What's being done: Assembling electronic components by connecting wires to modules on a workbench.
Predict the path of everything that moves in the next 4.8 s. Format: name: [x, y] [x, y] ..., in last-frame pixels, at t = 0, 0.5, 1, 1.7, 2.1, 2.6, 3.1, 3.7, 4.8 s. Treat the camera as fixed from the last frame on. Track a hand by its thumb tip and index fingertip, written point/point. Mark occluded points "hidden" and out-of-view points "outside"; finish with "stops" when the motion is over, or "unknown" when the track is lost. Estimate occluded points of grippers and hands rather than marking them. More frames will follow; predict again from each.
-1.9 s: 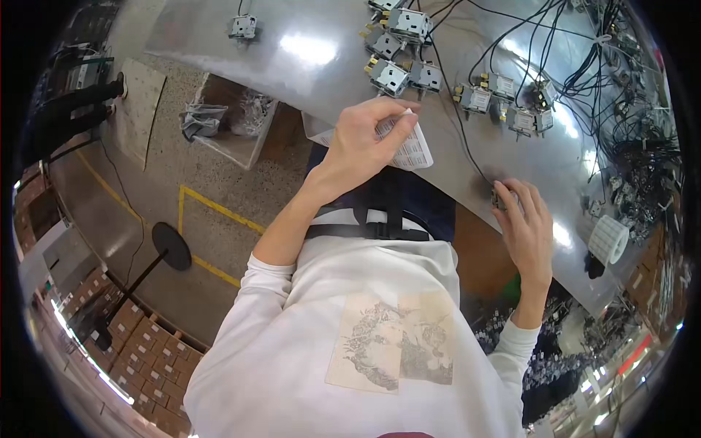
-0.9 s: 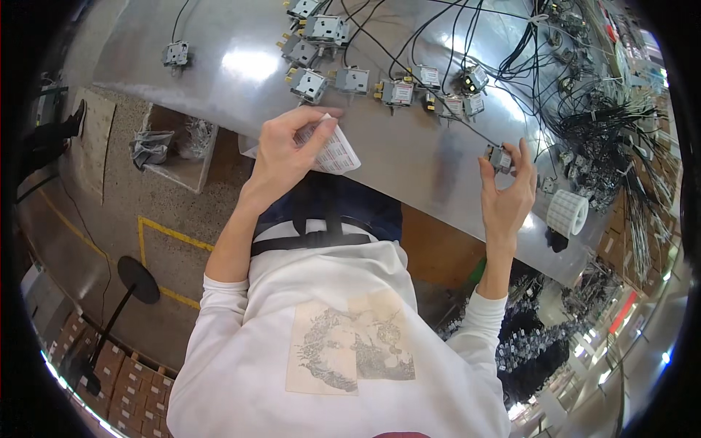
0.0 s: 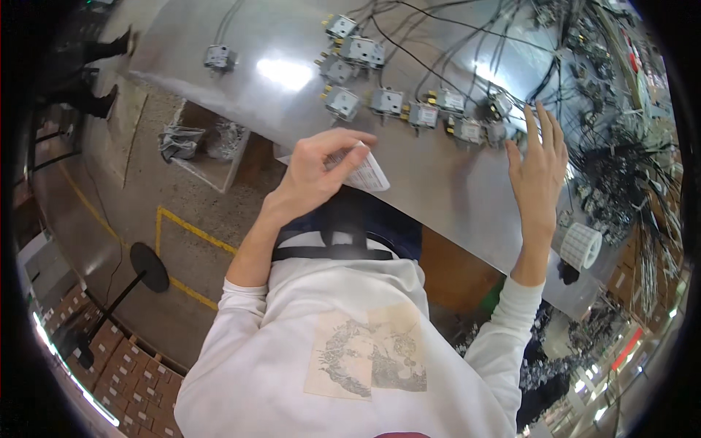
white sticker label strip: [367, 173] [345, 163] [360, 174] [362, 164] [368, 168] [358, 175] [366, 165] [371, 165] [321, 167]
bundle of metal modules with black wires: [416, 82] [428, 69] [427, 81] [438, 94] [446, 95] [446, 95] [446, 95] [446, 95] [432, 99]
left hand: [363, 150]/[364, 144] [338, 136]/[330, 136] [355, 153]/[353, 144] [350, 150]/[355, 134] [367, 145]/[362, 139] [366, 159]/[363, 148] [365, 149]/[364, 139] [372, 133]/[378, 125] [416, 184]/[406, 172]
right hand: [521, 134]/[530, 109] [352, 76]/[340, 46] [445, 148]/[443, 123] [440, 173]/[455, 145] [373, 177]/[392, 148] [379, 171]/[389, 150] [391, 168]/[402, 163] [392, 162]/[434, 126] [446, 140]/[514, 113]

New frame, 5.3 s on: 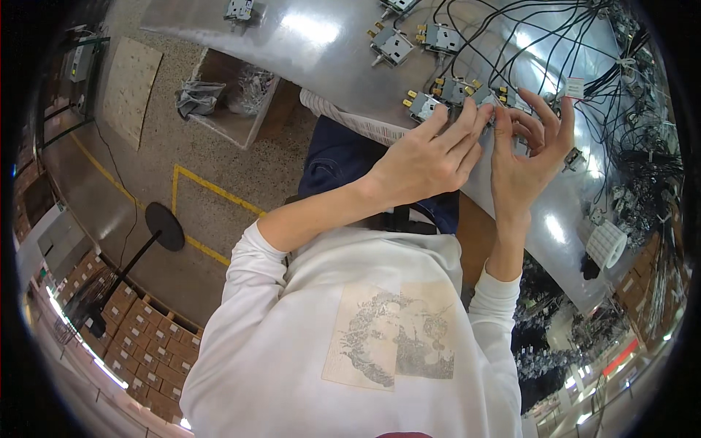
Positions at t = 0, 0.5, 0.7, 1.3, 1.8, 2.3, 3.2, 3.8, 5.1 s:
white sticker label strip: [378, 130] [380, 131] [357, 131] [369, 133] [363, 132] [368, 130] [376, 129] [358, 132] [387, 112]
left hand: [463, 149]/[468, 126] [476, 157]/[466, 140] [454, 151]/[445, 136] [454, 147]/[448, 130] [454, 145]/[445, 125] [457, 142]/[444, 127] [465, 159]/[455, 138] [433, 164]/[419, 146] [472, 102]/[456, 86]
right hand: [497, 112]/[565, 94] [523, 115]/[591, 100] [480, 96]/[548, 56] [542, 149]/[532, 101] [476, 91]/[526, 40] [478, 90]/[516, 39] [503, 95]/[518, 83] [457, 112]/[469, 111] [472, 38]/[473, 27]

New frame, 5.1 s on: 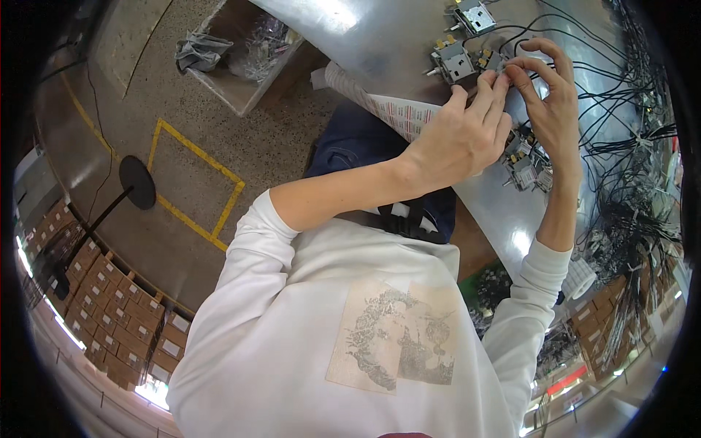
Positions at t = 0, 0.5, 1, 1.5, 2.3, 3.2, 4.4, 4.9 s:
white sticker label strip: [407, 116] [410, 113] [453, 145] [429, 137] [417, 128] [438, 136] [385, 98] [392, 97]
bundle of metal modules with black wires: [524, 99] [524, 100] [524, 98] [524, 98] [524, 98] [524, 98] [507, 96] [508, 89]
left hand: [493, 129]/[483, 110] [493, 122]/[496, 88] [457, 116]/[457, 98] [445, 112]/[421, 99] [427, 109]/[421, 84] [444, 106]/[438, 95] [445, 109]/[445, 92] [457, 112]/[461, 93]
right hand: [511, 71]/[514, 61] [540, 58]/[593, 38] [447, 162]/[478, 119] [434, 150]/[452, 129] [449, 130]/[459, 123] [483, 79]/[533, 54] [509, 62]/[549, 54] [497, 25]/[516, 37]

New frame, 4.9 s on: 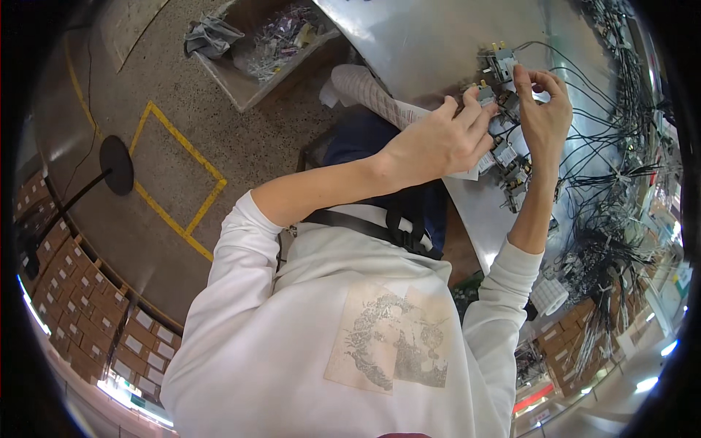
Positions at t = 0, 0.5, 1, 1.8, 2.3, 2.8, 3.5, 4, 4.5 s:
white sticker label strip: [411, 115] [410, 116] [410, 115] [442, 149] [406, 55] [414, 62] stops
bundle of metal modules with black wires: [515, 123] [511, 124] [513, 129] [541, 107] stops
left hand: [467, 137]/[473, 120] [467, 137]/[476, 120] [468, 135]/[473, 118] [441, 136]/[439, 119] [388, 12]/[374, 10] [397, 26]/[385, 7] [400, 21]/outside [398, 20]/outside [392, 15]/outside
right hand: [514, 66]/[524, 78] [512, 69]/[524, 78] [509, 64]/[531, 92] outside outside outside outside outside outside

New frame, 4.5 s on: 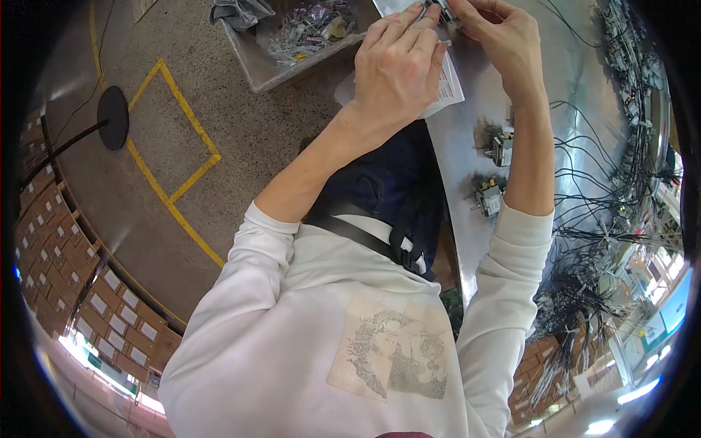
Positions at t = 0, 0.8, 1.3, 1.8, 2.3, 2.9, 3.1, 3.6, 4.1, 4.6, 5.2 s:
white sticker label strip: [449, 88] [446, 88] [442, 127] [450, 164] [416, 150] [401, 132] [406, 145] [406, 154] [387, 118] [391, 102] [404, 105]
bundle of metal modules with black wires: [564, 175] [564, 175] [564, 175] [564, 175] [563, 210] [596, 171] [600, 114] [630, 77] stops
single metal module with wire: [442, 10] [462, 17] [484, 65] [484, 65] [484, 65] [484, 65] [484, 65] [484, 65] hidden hidden hidden
bundle of metal modules with black wires: [586, 237] [586, 237] [586, 237] [586, 237] [586, 237] [586, 237] [586, 237] [586, 237] [586, 237] [558, 164] [597, 346]
left hand: [439, 38]/[433, 15] [443, 47]/[441, 19] [445, 94]/[429, 84] [473, 136]/[458, 124] [433, 126]/[427, 119] [412, 102]/[400, 99] [410, 115]/[410, 115] [414, 127]/[407, 127] [395, 87]/[393, 92] [406, 71]/[405, 74] [420, 73]/[417, 75]
right hand: outside/[453, 6] [480, 13]/outside [589, 194]/[596, 186] [560, 198]/[576, 196] [567, 143]/[556, 122] [578, 104]/[562, 92] [607, 76]/[593, 62] [572, 65]/[584, 65] [580, 187]/[596, 189] [542, 96]/[562, 109] [637, 339]/[650, 324]

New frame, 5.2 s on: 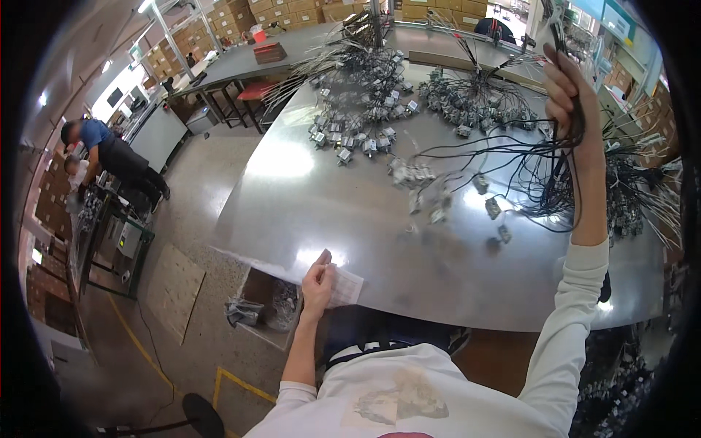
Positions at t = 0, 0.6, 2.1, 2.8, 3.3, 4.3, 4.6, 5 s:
white sticker label strip: [346, 287] [354, 286] [396, 295] [393, 283] [401, 287] [448, 296] [442, 312] [459, 322]
bundle of metal modules with black wires: [520, 164] [461, 204] [447, 220] [442, 224] [435, 222] stops
left hand: [331, 266]/[335, 268] [339, 265]/[344, 267] [396, 271]/[393, 268] [396, 251]/[394, 251] [396, 268]/[392, 267] [449, 283]/[440, 283] [450, 288]/[431, 294] [477, 299]/[457, 298]
right hand: [562, 58]/[538, 45] [513, 133]/[521, 126] [457, 277]/[450, 261] [464, 288]/[463, 270] [434, 305]/[440, 280] [457, 278]/[459, 280] [489, 268]/[485, 275] [512, 280]/[509, 284]

